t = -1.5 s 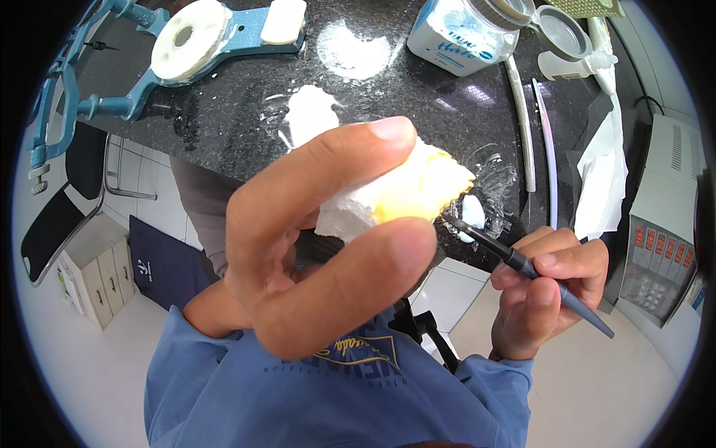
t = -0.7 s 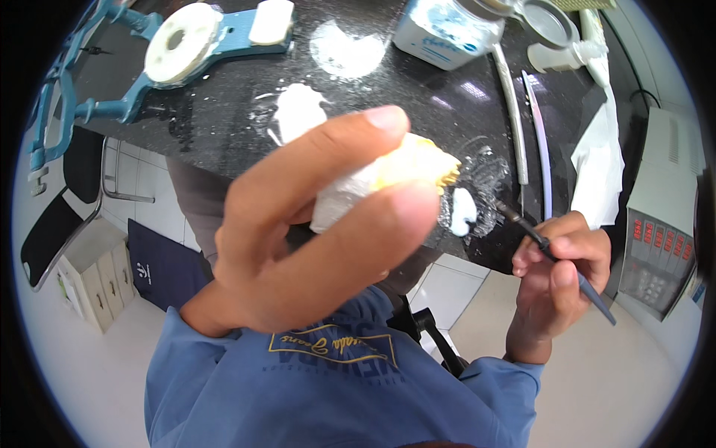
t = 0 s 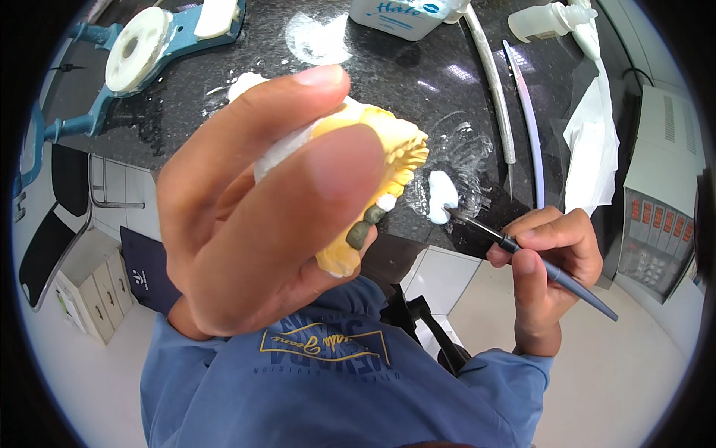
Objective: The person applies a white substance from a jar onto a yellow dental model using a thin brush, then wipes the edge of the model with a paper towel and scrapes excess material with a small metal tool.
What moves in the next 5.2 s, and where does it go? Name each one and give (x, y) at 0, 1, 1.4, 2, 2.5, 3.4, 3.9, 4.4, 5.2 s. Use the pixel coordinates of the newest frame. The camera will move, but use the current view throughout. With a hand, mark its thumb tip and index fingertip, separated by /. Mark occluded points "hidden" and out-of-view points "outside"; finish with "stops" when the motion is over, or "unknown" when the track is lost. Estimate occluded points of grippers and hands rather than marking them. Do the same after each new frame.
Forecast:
yellow dental model on white plaster base: (386, 157) (356, 175) (356, 175) (358, 178) (363, 187) (357, 181) (358, 185) (363, 188) (346, 190)
thin dark-handled brush: (531, 260) (490, 289) (489, 288) (490, 290) (489, 289) (491, 289) (492, 287) (491, 287) (507, 285)
left hand: (363, 206)/(333, 90) (398, 215)/(427, 99) (399, 213)/(436, 107) (401, 209)/(450, 116) (400, 208)/(456, 129) (381, 211)/(410, 181) (379, 210)/(407, 184) (382, 216)/(419, 192) (372, 220)/(328, 208)
right hand: (512, 249)/(526, 236) (459, 283)/(488, 279) (462, 286)/(492, 280) (460, 285)/(489, 281) (457, 280)/(488, 277) (462, 283)/(492, 279) (461, 285)/(494, 278) (460, 283)/(493, 276) (490, 302)/(508, 275)

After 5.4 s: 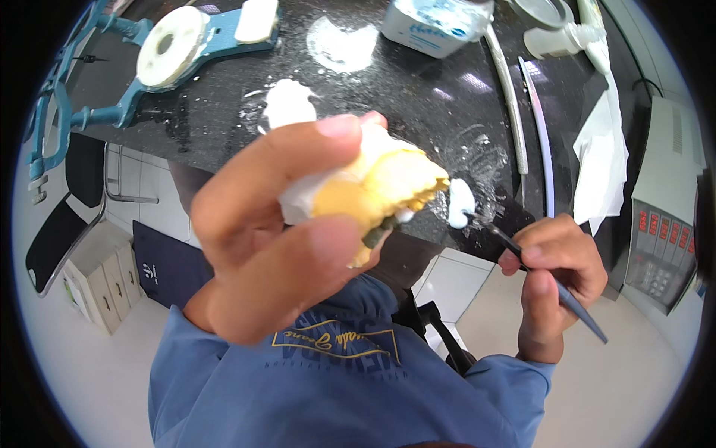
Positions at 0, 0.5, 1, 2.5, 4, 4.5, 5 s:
thin dark-handled brush: (539, 269) (535, 271) (521, 269) (510, 274) stops
left hand: (384, 227)/(350, 204) (395, 217)/(341, 190) (392, 221)/(359, 208) unknown
right hand: (538, 281)/(543, 244) (499, 263)/(524, 248) (498, 292)/(521, 269) (480, 279)/(509, 254) (484, 277)/(512, 254) (486, 283)/(518, 257) (483, 277)/(511, 256)

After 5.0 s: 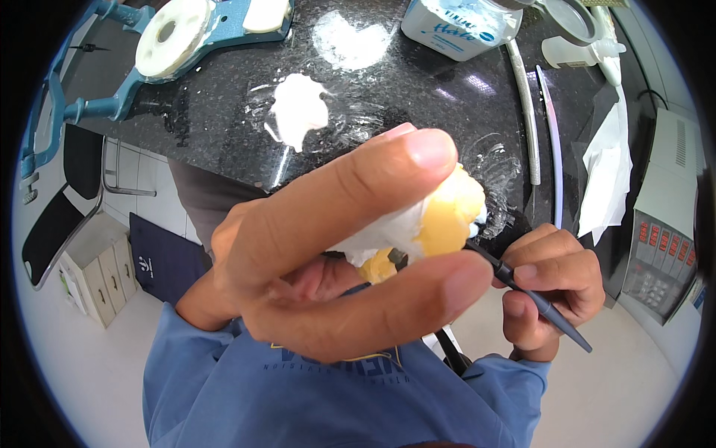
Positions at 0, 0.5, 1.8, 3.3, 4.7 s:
thin dark-handled brush: (521, 288) (524, 291) (535, 308) (491, 303) (492, 300)
right hand: (493, 288)/(523, 269) (495, 300)/(525, 283) (493, 290)/(519, 277) (470, 301)/(506, 307) (470, 299)/(505, 305)

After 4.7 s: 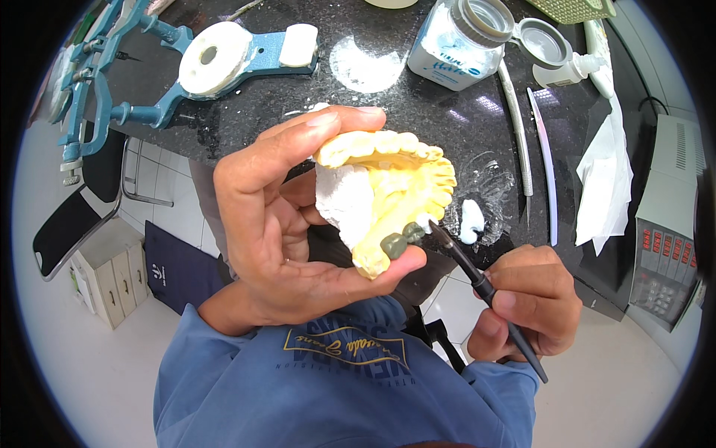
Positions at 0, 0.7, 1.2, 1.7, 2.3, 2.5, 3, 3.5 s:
yellow dental model on white plaster base: (380, 196) (380, 197) (382, 198) (382, 197) (396, 190) (399, 196) (395, 195) (412, 210)
thin dark-handled brush: (490, 296) (488, 296) (488, 302) (491, 297) (518, 282) (515, 283) (512, 282) (629, 295)
left hand: (419, 263)/(319, 102) (418, 265)/(316, 103) (419, 263)/(320, 104) (418, 265)/(321, 101) (401, 236)/(398, 192) (408, 237)/(406, 210) (400, 226)/(404, 202) (421, 244)/(359, 160)
right hand: (471, 296)/(500, 298) (475, 294)/(501, 298) (472, 299)/(497, 299) (478, 299)/(504, 300) (506, 289)/(526, 274) (501, 286)/(521, 274) (500, 286)/(520, 273) (643, 242)/(651, 228)

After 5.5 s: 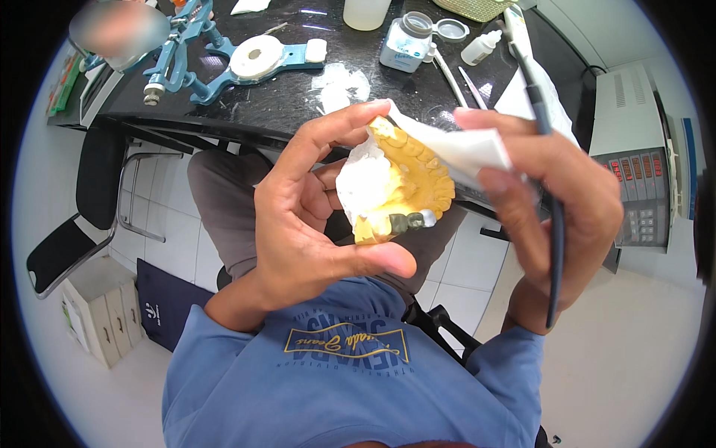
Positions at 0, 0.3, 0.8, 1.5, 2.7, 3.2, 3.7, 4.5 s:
yellow dental model on white plaster base: (392, 185) (363, 184) (357, 178) (349, 171) (362, 186) (370, 208) (373, 208) (359, 176)
thin dark-handled brush: (548, 157) (500, 155) (485, 157) (502, 164) (514, 144) (490, 169) (474, 180) (486, 163)
folded white paper towel: (459, 146) (409, 153) (405, 156) (409, 157) (428, 149) (427, 178) (431, 182) (424, 166)
right hand: (494, 158)/(493, 139) (447, 210)/(440, 177) (439, 215)/(428, 183) (449, 196)/(431, 171) (460, 173)/(446, 150) (459, 205)/(425, 179) (463, 217)/(419, 195) (457, 198)/(420, 167)

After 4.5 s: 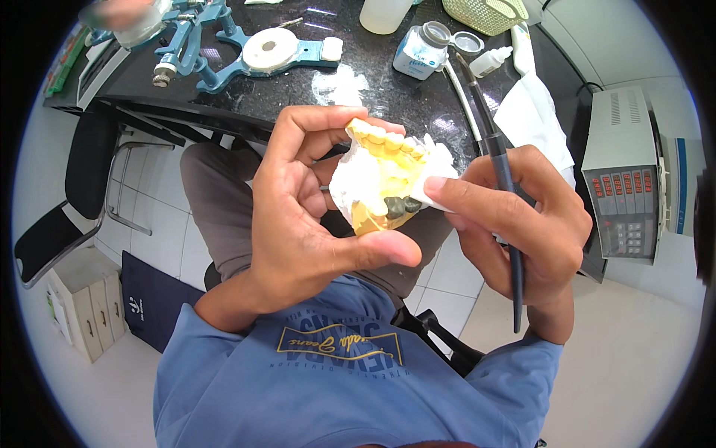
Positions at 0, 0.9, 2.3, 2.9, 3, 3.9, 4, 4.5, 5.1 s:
yellow dental model on white plaster base: (386, 179) (396, 131) (398, 134) (370, 136) (367, 136) (349, 134) (347, 134) (351, 147) (322, 121)
thin dark-handled brush: (502, 176) (499, 128) (633, 192) (526, 132) (524, 130) (520, 102) stops
folded white paper towel: (436, 174) (436, 134) (558, 144) stops
slim silver metal scraping tool: (465, 108) (465, 108) (465, 108) (465, 108) (465, 108) (468, 84) (474, 90) (544, 205) (411, 201)
left hand: (415, 284)/(357, 106) (423, 154)/(375, 92) (359, 88)/(396, 106) (342, 110)/(360, 98) (335, 109)/(358, 98) (306, 120)/(331, 99) (303, 118)/(333, 101) (290, 131)/(343, 108) (326, 166)/(297, 94)
right hand: (468, 206)/(443, 175) (465, 156)/(450, 127) (629, 171)/(634, 164) (530, 162)/(536, 151) (529, 159)/(535, 150) (480, 123)/(481, 108) (490, 128)/(490, 109) (521, 198)/(549, 183) (313, 229)/(398, 179)

